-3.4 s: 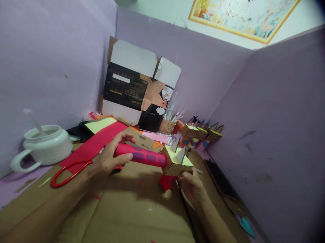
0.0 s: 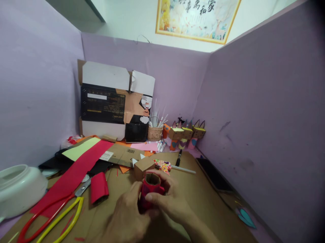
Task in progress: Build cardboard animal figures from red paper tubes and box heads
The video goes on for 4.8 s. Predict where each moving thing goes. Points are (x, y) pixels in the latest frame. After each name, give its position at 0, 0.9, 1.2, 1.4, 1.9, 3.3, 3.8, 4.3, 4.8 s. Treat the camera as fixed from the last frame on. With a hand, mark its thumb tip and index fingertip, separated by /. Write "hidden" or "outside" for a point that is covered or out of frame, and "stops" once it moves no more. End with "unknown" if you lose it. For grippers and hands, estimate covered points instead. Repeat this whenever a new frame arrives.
red paper tube with purple spots: (151, 192) (142, 191) (140, 189) (137, 184) (131, 178) stops
floral-patterned hot glue gun: (162, 166) (163, 164) (177, 152) (177, 157) (169, 177) (158, 191) (161, 188) (162, 185) (164, 183)
left hand: (154, 209)/(154, 192) (148, 202)/(146, 189) (146, 196)/(145, 186) (140, 192)/(139, 181) (134, 183)/(131, 177) (132, 178)/(129, 174) stops
right hand: (144, 201)/(146, 176) (162, 170)/(167, 174) (171, 163)/(173, 161) (172, 170)/(172, 161) (170, 191)/(172, 198) (160, 201)/(156, 195) (163, 197)/(157, 189) (163, 193)/(157, 184) (164, 191)/(158, 182)

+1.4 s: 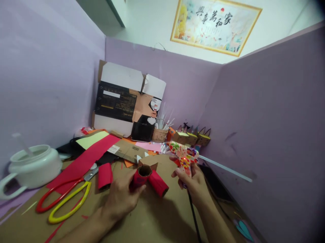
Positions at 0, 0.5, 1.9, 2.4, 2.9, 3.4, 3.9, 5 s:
red paper tube with purple spots: (141, 176) (136, 171) (137, 169) (136, 168) (135, 169) (136, 169) (137, 170) (139, 172)
floral-patterned hot glue gun: (183, 155) (175, 170) (164, 180) (167, 178) (168, 176) (170, 174) (171, 173) (169, 176)
left hand: (144, 184)/(143, 174) (138, 175)/(136, 170) (137, 171)/(134, 167) (135, 171)/(134, 167) (136, 171)/(134, 167) (135, 172)/(135, 167) (137, 173)/(136, 168) (138, 174)/(138, 169)
right hand: (176, 167)/(175, 161) (172, 185)/(173, 193) (163, 192)/(158, 188) (166, 189)/(160, 183) (166, 186)/(160, 179) (167, 185)/(161, 177) (167, 184)/(162, 176) (166, 187)/(160, 176)

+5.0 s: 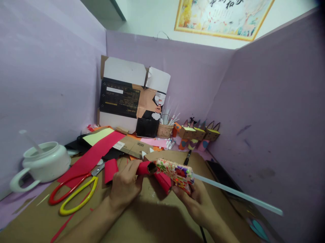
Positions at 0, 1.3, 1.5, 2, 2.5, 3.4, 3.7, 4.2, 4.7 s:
red paper tube with purple spots: (144, 168) (144, 167) (143, 166) (142, 165) (137, 163) (136, 166) (135, 165) (133, 163) (136, 167)
floral-patterned hot glue gun: (176, 173) (173, 178) (172, 179) (173, 178) (186, 163) (181, 155) (177, 154) (169, 151) (169, 151)
left hand: (143, 170)/(143, 165) (142, 169)/(143, 164) (142, 169)/(143, 163) (140, 167)/(142, 162) (142, 167)/(139, 159) (139, 171)/(135, 164) (139, 170)/(134, 164) (137, 168)/(132, 162) (141, 165)/(139, 158)
right hand: (172, 184)/(166, 173) (170, 190)/(163, 182) (170, 191)/(162, 180) (170, 191)/(163, 183) (184, 174)/(182, 166) (180, 159)/(185, 165) (179, 157)/(180, 164) (164, 164)/(169, 167) (163, 155)/(162, 164)

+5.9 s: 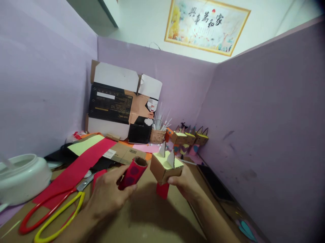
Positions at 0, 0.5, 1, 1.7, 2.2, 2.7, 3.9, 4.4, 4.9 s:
red paper tube with purple spots: (132, 175) (136, 180) (132, 182) (134, 180) (137, 187) (137, 188) (142, 180) (151, 172) (144, 169)
cardboard box head with ears and red tube neck: (166, 169) (170, 170) (173, 171) (178, 169) (175, 173) (171, 176) (167, 176) (170, 172) (176, 168)
left hand: (134, 183)/(135, 171) (132, 188)/(138, 176) (134, 188)/(137, 178) (133, 190)/(135, 171) (133, 198)/(137, 178) (134, 197)/(137, 176) (145, 185)/(139, 180) (153, 174)/(147, 172) (143, 145)/(146, 157)

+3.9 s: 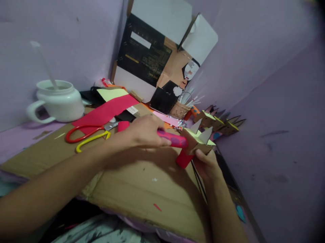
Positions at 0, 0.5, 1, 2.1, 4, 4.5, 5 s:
red paper tube with purple spots: (167, 138) (178, 135) (176, 128) (177, 125) (165, 134) (168, 128) (164, 134)
cardboard box head with ears and red tube neck: (197, 143) (202, 141) (207, 140) (206, 140) (200, 145) (205, 145) (200, 147)
left hand: (170, 143)/(162, 138) (180, 137)/(172, 133) (187, 101)/(177, 118) (168, 136)/(180, 108) (166, 129)/(164, 128) (162, 103)/(161, 108) (164, 116)/(154, 129)
right hand: (196, 149)/(193, 140) (200, 147)/(197, 135) (206, 146)/(203, 133) (207, 144)/(201, 134) (188, 153)/(196, 133) (195, 151)/(212, 132) (188, 155)/(206, 132)

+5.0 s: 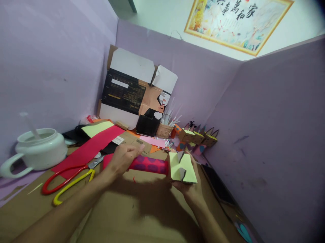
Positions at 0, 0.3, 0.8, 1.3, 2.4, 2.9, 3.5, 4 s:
red paper tube with purple spots: (146, 164) (147, 164) (148, 159) (147, 161) (152, 159) stops
left hand: (144, 147)/(137, 161) (146, 150)/(134, 162) (141, 138)/(142, 145) (138, 141)/(140, 155) (147, 164)/(146, 152) (147, 164)/(146, 151) (147, 166)/(145, 152) (150, 166)/(146, 153)
right hand: (173, 180)/(186, 153) (174, 178)/(181, 154) (177, 175)/(188, 153) (175, 177)/(183, 154) (183, 176)/(191, 151) (183, 176)/(186, 152) (179, 175)/(181, 158) (180, 173)/(179, 159)

